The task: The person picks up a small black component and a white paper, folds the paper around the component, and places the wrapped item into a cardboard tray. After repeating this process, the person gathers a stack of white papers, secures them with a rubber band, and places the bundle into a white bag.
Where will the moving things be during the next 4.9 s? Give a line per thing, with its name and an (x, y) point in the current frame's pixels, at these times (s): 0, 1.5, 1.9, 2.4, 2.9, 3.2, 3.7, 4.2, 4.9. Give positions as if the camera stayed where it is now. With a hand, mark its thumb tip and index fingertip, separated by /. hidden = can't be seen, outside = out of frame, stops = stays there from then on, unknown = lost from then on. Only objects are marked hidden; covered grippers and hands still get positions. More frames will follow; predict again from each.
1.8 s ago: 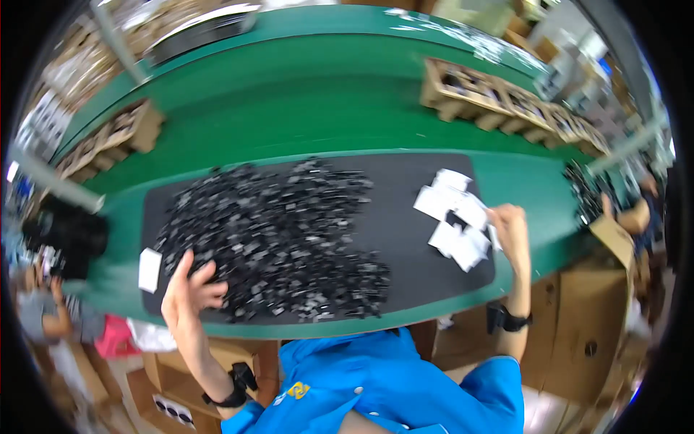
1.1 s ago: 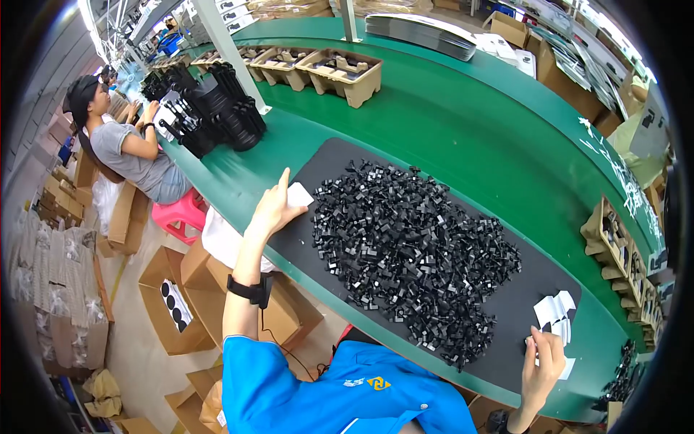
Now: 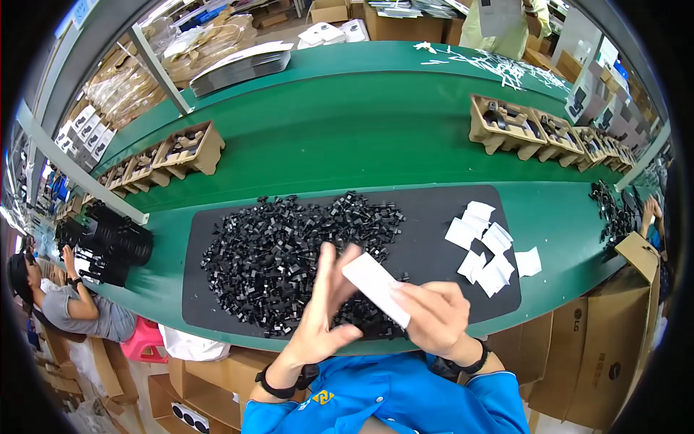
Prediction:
stack of white paper sleeves: (376, 286) (363, 323) (351, 342) (302, 339) (297, 334) (321, 334) (335, 327) (317, 321) (328, 302)
white paper sleeve: hidden hidden (350, 343) (305, 338) (297, 333) (316, 330) (347, 325) (343, 314) (367, 312)
small black plastic clip: hidden hidden hidden hidden (336, 273) (327, 333) hidden hidden hidden
left hand: (361, 325)/(332, 247) (378, 333)/(388, 308) (375, 365)/(379, 334) (327, 351)/(323, 330) (325, 344)/(319, 324) (347, 347)/(348, 323) (363, 343)/(358, 296) (358, 333)/(326, 278) (362, 317)/(330, 263)
right hand: (403, 305)/(394, 294) (395, 330)/(378, 322) (377, 351)/(368, 341) (335, 283)/(338, 272) (340, 274)/(339, 270) (359, 338)/(336, 327) (380, 337)/(371, 324) (369, 323)/(359, 305) (396, 314)/(380, 291)

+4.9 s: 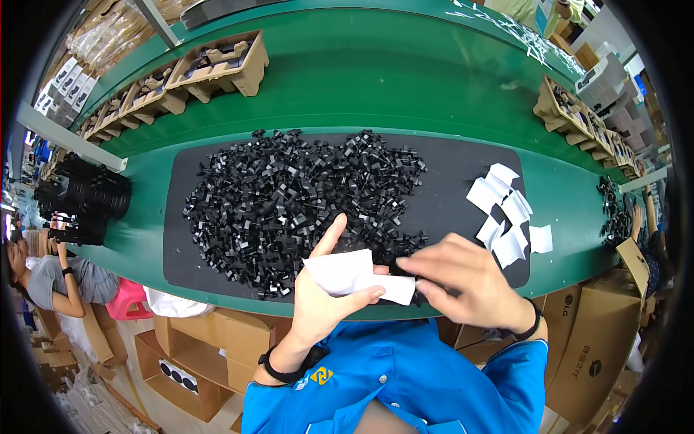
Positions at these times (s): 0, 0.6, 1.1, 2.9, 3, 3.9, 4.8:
stack of white paper sleeves: (339, 270) (367, 289) (324, 255) (313, 286) (304, 286) (294, 280) (345, 282)
white paper sleeve: (390, 289) (398, 286) (513, 214) (508, 206) stops
white paper sleeve: hidden hidden hidden (321, 288) (311, 288) (299, 282) (354, 284)
small black plastic clip: hidden hidden hidden hidden hidden (343, 227) (353, 282)
left hand: (378, 290)/(340, 218) (385, 284)/(388, 251) (326, 248)/(339, 229) (347, 301)/(341, 281) (339, 296)/(332, 278) (325, 284)/(319, 270) (367, 298)/(370, 271)
right hand: (418, 290)/(406, 263) (410, 286)/(406, 275) (514, 221)/(514, 220) (378, 263)/(376, 251) (368, 251)/(372, 236) (347, 232)/(353, 221) (403, 301)/(378, 282)

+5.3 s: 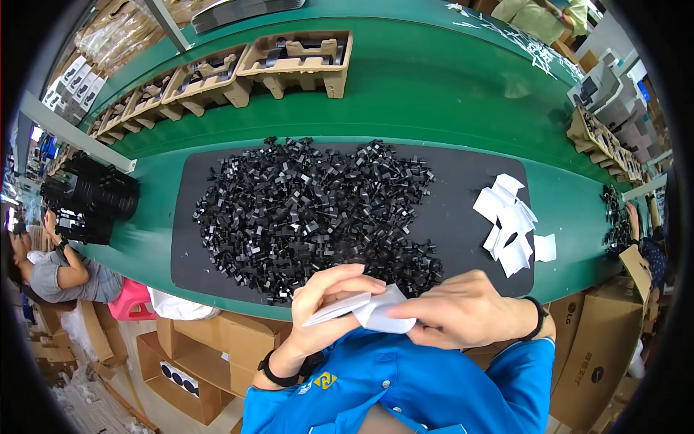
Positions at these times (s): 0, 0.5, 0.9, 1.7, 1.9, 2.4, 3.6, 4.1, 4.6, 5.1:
stack of white paper sleeves: (336, 309) (355, 271) (357, 267) (386, 284) (387, 274) (234, 276) (340, 264) (368, 310) (303, 287) (282, 287)
white paper sleeve: (386, 311) (398, 287) (401, 286) (401, 296) (398, 298) (372, 52) hidden hidden hidden hidden
white paper sleeve: hidden hidden hidden hidden hidden hidden hidden (371, 312) (308, 290) (284, 290)
left hand: (374, 312)/(364, 261) (376, 280)/(358, 232) (392, 288)/(364, 225) (391, 284)/(404, 251) (370, 279)/(378, 248) (217, 270)/(233, 248) (354, 266)/(370, 250) (384, 322)/(399, 291) (329, 301)/(323, 284) (312, 299)/(305, 285)
right hand: (412, 322)/(392, 295) (421, 287)/(405, 278) (431, 288)/(415, 272) (415, 297)/(420, 287) (403, 294)/(416, 284) (376, 46)/(385, 48) (369, 285)/(342, 253) (390, 325)/(379, 314) (380, 225)/(366, 220) (367, 226)/(358, 219)

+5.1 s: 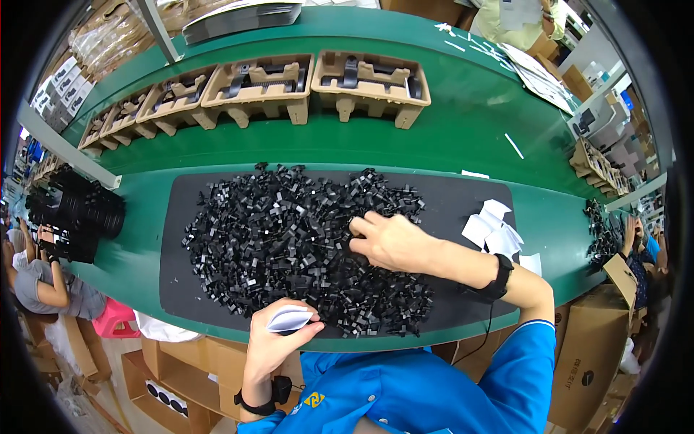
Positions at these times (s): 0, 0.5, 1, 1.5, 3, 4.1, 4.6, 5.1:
stack of white paper sleeves: (288, 317) (282, 319) (307, 318) (360, 319) (354, 311) (371, 304) (307, 296) (252, 290)
white paper sleeve: (291, 320) (285, 322) (310, 321) (366, 320) (393, 319) (395, 311) (403, 251) hidden
small black plastic clip: hidden hidden (386, 244) (379, 321) hidden hidden hidden hidden
left hand: (321, 328)/(313, 314) (322, 333)/(308, 313) (339, 332)/(332, 313) (384, 334)/(380, 312) (373, 315)/(337, 259) (386, 308)/(383, 273) (304, 291)/(313, 261) (241, 280)/(253, 260)
right hand: (370, 252)/(362, 246) (416, 241)/(407, 236) (385, 250)/(391, 238) (397, 319)/(386, 311) (410, 315)/(397, 310) (404, 310)/(403, 302) (422, 231)/(428, 230) (379, 70)/(388, 72)

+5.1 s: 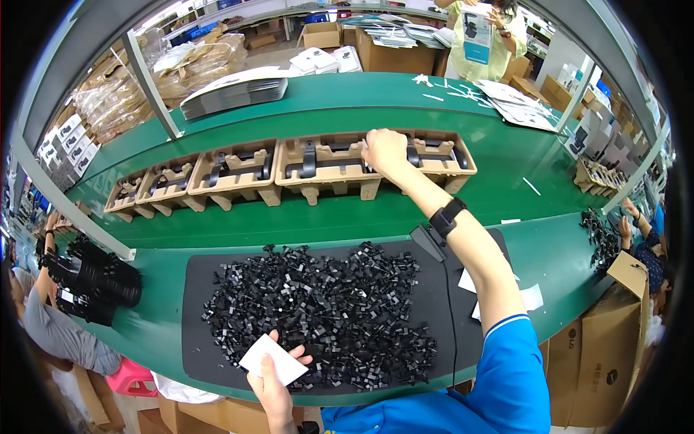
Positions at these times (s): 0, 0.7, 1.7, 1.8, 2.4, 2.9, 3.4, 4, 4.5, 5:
stack of white paper sleeves: (272, 360) (287, 363) (357, 386) (364, 392) (297, 385) (316, 379) (354, 385) (331, 376) (339, 365) (342, 361)
white paper sleeve: hidden hidden hidden (368, 393) (302, 386) (319, 381) (361, 387) (356, 379) (375, 367) (380, 367)
small black plastic clip: hidden hidden hidden hidden (384, 308) (376, 310) (359, 389) hidden hidden hidden
left hand: (262, 353)/(270, 335) (289, 360)/(295, 334) (375, 389)/(380, 361) (384, 403)/(384, 381) (333, 392)/(320, 380) (344, 385)/(335, 371) (371, 393)/(373, 374) (361, 381)/(306, 334) (352, 368)/(327, 327) (370, 371)/(332, 318)
right hand: (363, 147)/(372, 148) (338, 271)/(322, 215) (384, 393)/(371, 384) (392, 402)/(376, 397) (383, 316)/(387, 305) (386, 319)/(379, 309) (396, 389)/(372, 378) (384, 382)/(364, 368) (392, 365)/(374, 363) (400, 364)/(387, 353)

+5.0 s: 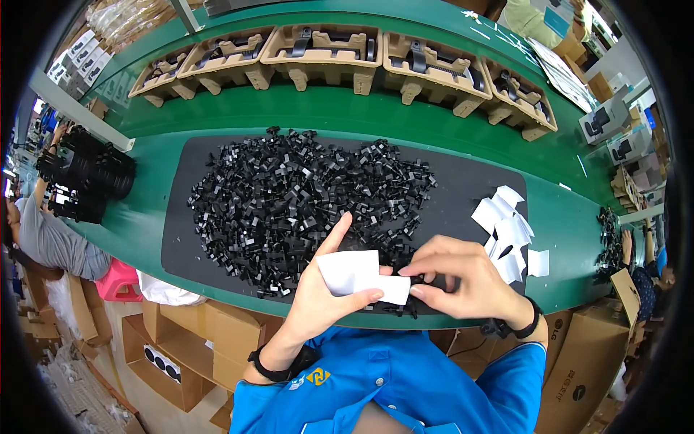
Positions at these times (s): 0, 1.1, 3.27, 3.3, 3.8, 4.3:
stack of white paper sleeves: (348, 271) (314, 263) (300, 284) (300, 284) (349, 281) (363, 300)
white paper sleeve: (391, 290) (382, 256) hidden hidden hidden hidden
left hand: (379, 292)/(347, 214) (306, 258)/(314, 231) (297, 278)/(317, 248) (295, 279)/(316, 248) (362, 279)/(378, 262) (373, 298)/(395, 267)
right hand: (416, 293)/(405, 274) (399, 236)/(407, 231) (406, 107)/(407, 54) (393, 126)/(391, 62) (373, 291)/(353, 258) (386, 301)/(373, 293)

